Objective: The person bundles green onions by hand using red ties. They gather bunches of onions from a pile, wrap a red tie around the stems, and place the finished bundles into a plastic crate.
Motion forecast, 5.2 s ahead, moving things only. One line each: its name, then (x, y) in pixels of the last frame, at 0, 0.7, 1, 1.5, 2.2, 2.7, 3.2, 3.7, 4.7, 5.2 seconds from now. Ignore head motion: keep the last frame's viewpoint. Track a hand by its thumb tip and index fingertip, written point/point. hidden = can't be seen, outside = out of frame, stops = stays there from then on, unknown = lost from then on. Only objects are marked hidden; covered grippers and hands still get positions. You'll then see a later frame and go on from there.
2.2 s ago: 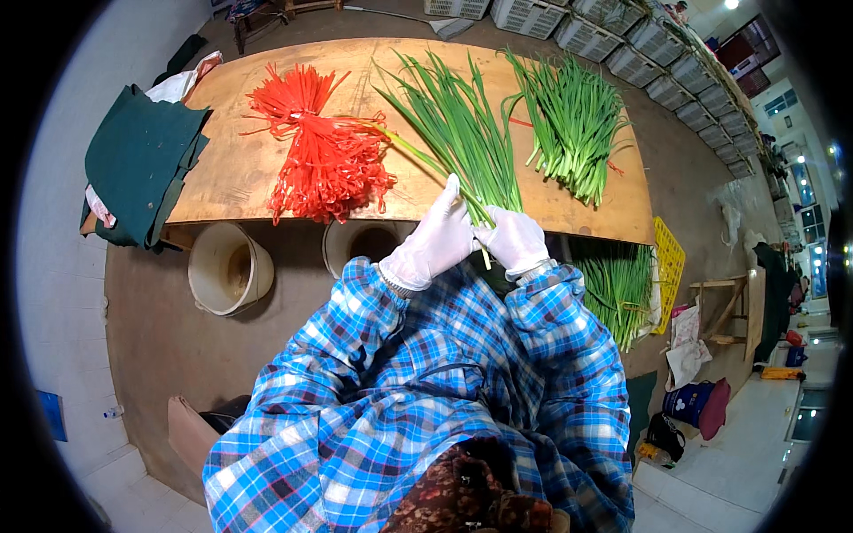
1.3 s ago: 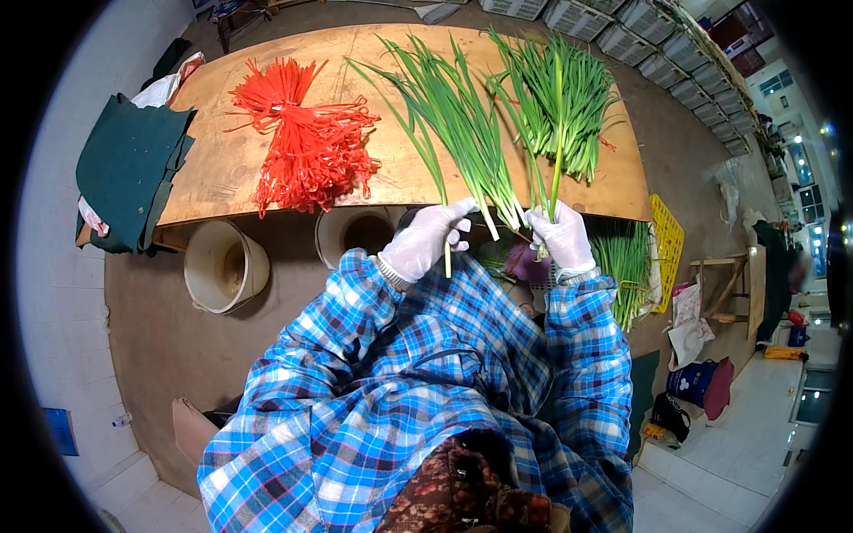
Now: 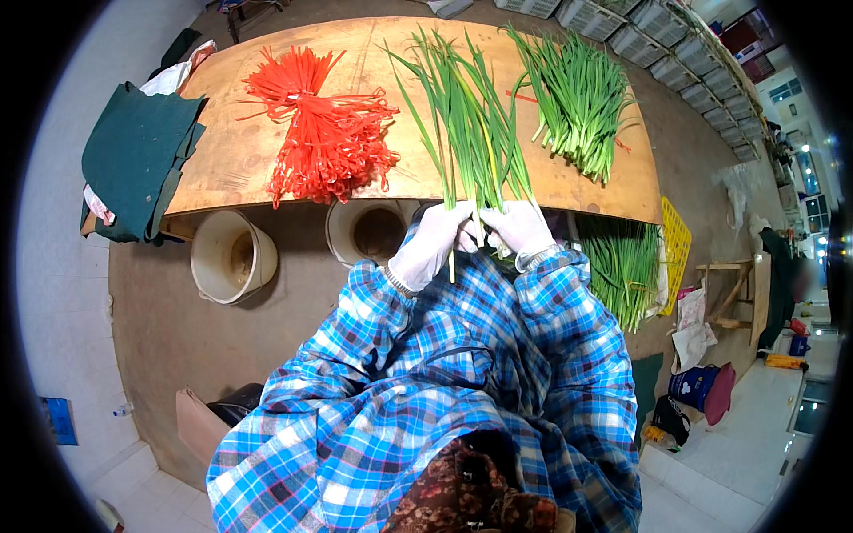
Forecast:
small bunch of green onions: (469, 140) (475, 141) (469, 147) (421, 147) (431, 144) (429, 139) (448, 147) (457, 150) (470, 145) (471, 148)
few yellowish green onion stalks: hidden hidden hidden (532, 152) (550, 140) (500, 265) hidden hidden hidden hidden
left hand: (471, 202)/(479, 218) (473, 196)/(482, 223) (463, 189)/(477, 208) (453, 196)/(461, 209) (460, 214)/(463, 208) (453, 192)/(467, 193) (490, 215)/(493, 221) (493, 209)/(500, 223) (504, 208)/(507, 216) (500, 213)/(513, 213)
right hand: (480, 212)/(486, 223) (481, 213)/(476, 218) (502, 213)/(502, 217) (518, 210)/(514, 207) (536, 194)/(537, 187) (546, 296)/(544, 292) (523, 251)/(519, 250) (520, 289)/(529, 289) (533, 232)/(523, 236) (507, 241)/(512, 246)

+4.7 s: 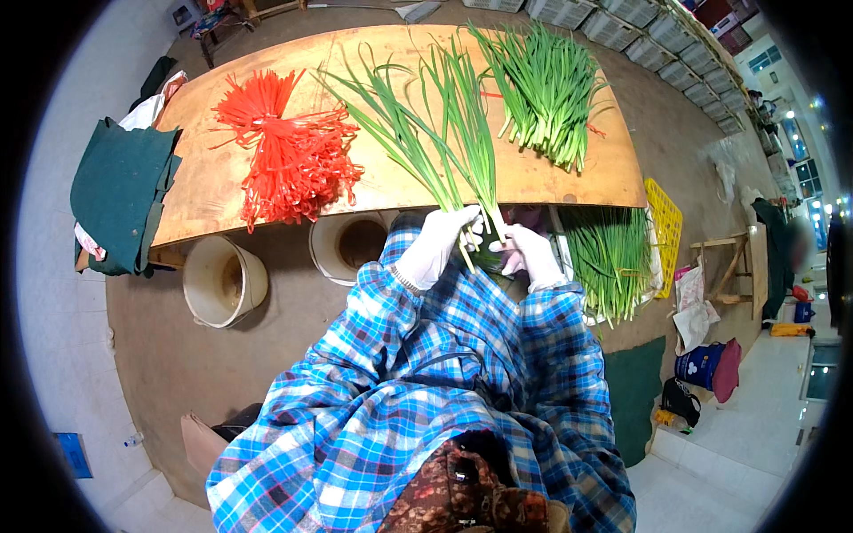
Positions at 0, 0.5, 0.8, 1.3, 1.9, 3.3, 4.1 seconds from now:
single green onion stalk: hidden hidden hidden hidden hidden (537, 168) (524, 279)
left hand: (476, 209)/(481, 216) (471, 215)/(486, 214) (457, 215)/(479, 211) (458, 222)/(479, 218) (460, 224)/(477, 213) (465, 202)/(483, 210) (465, 182)/(484, 186)
right hand: (511, 230)/(502, 235) (481, 243)/(487, 247) (482, 250)/(490, 235) (484, 234)/(480, 237) (494, 211)/(487, 219) (504, 205)/(508, 211) (579, 287)/(579, 292)

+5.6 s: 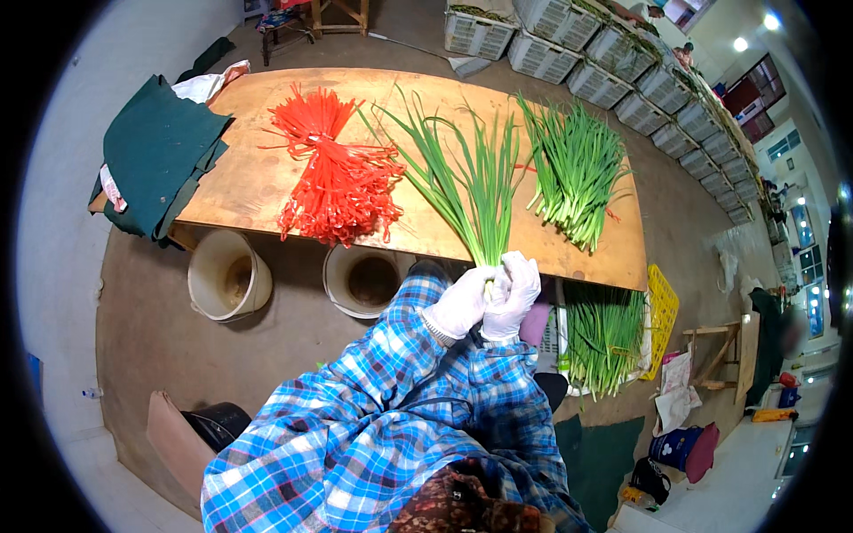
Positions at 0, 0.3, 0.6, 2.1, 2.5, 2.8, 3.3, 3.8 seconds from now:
small bunch of green onions: (475, 195) (471, 203) (476, 217) (580, 127) (572, 144) (559, 132) (631, 148) (604, 179)
left hand: (505, 292)/(511, 285) (489, 271)/(492, 276) (494, 311)/(494, 318) (569, 179)/(567, 149) (567, 195)/(562, 142) (561, 176)/(561, 152) (646, 151)/(647, 148) (619, 167)/(614, 150)
right hand: (497, 274)/(508, 260) (497, 260)/(502, 249) (473, 245)/(449, 252) (525, 182)/(540, 163) (509, 198)/(520, 184) (505, 196)/(514, 180) (588, 184)/(586, 181) (589, 191)/(582, 194)

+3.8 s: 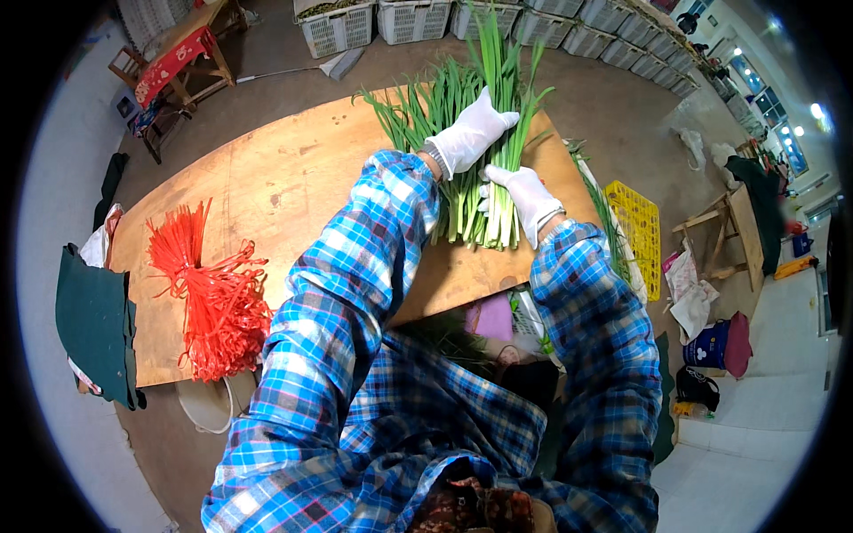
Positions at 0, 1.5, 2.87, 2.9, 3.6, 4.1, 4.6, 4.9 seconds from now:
large bunch of green onions: hidden (565, 260) (565, 260) (565, 260) (565, 260) (570, 266) (583, 262) (581, 261)
brown straw tie: hidden (602, 299) (602, 299) (602, 299) (602, 299) (604, 324) (620, 307) (614, 307)
left hand: (515, 116)/(503, 96) (476, 142)/(475, 104) (597, 322)/(616, 307) (594, 320)/(613, 304) (585, 319)/(607, 307) (587, 317)/(610, 308) (596, 328)/(615, 325) (596, 331)/(611, 323)
right hand: (486, 167)/(481, 173) (607, 329)/(608, 319) (603, 305)/(595, 300) (603, 304)/(596, 299) (606, 309)/(611, 304) (603, 327)/(609, 317) (620, 322)/(621, 320) (612, 323)/(614, 317)

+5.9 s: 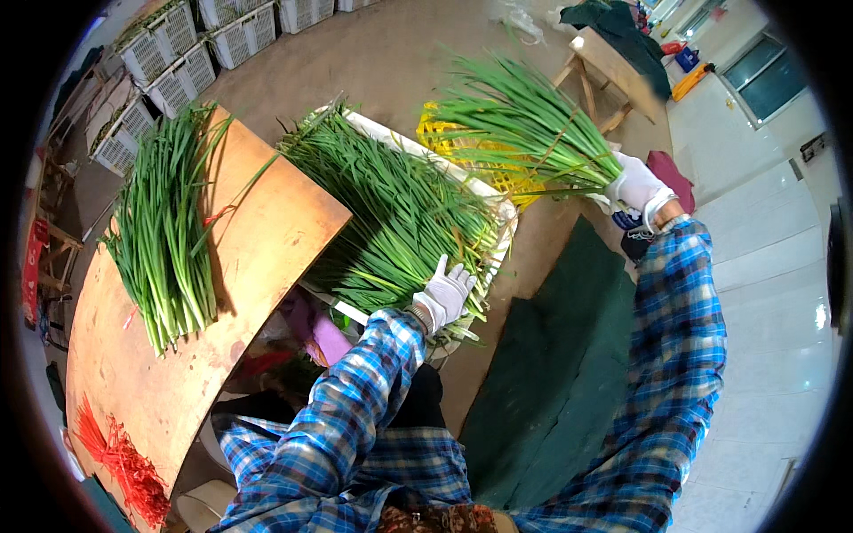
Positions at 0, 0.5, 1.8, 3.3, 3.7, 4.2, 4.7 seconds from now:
large bunch of green onions: (540, 131) (599, 52) hidden hidden hidden (132, 442) (195, 347)
brown straw tie: (570, 163) (617, 157) hidden (164, 531) (171, 498) (274, 445) (315, 383)
left hand: (465, 311)/(472, 276) (447, 287)/(435, 240) unknown
right hand: (601, 188)/(591, 164) (699, 202)/(683, 157) unknown

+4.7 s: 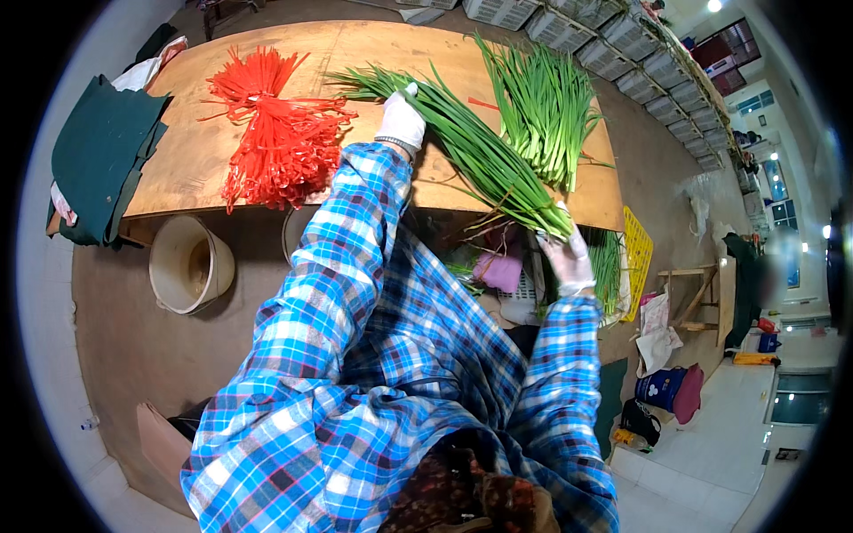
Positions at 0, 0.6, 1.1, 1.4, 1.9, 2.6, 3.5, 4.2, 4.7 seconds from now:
large bunch of green onions: (477, 149) (458, 142) (476, 165) (476, 165) (476, 165) (476, 165) (476, 165) (462, 162) (450, 164)
brown straw tie: (496, 213) (477, 212) (479, 233) (502, 245) (550, 347) hidden hidden hidden hidden
left hand: (412, 85)/(419, 87) (400, 73)/(407, 74) (480, 111)/(489, 59) (493, 162)/(501, 133) (488, 158)/(502, 133) (483, 159)/(499, 134) (469, 236)/(525, 202) (454, 205)/(492, 202) (440, 210)/(462, 214)
right hand: (570, 234)/(557, 206) (484, 220)/(481, 219) (499, 215)/(485, 217) (510, 249)/(494, 255) (580, 338)/(579, 327) (597, 263)/(599, 258) (563, 274)/(560, 265) (528, 247)/(521, 244) (541, 261)/(536, 251)

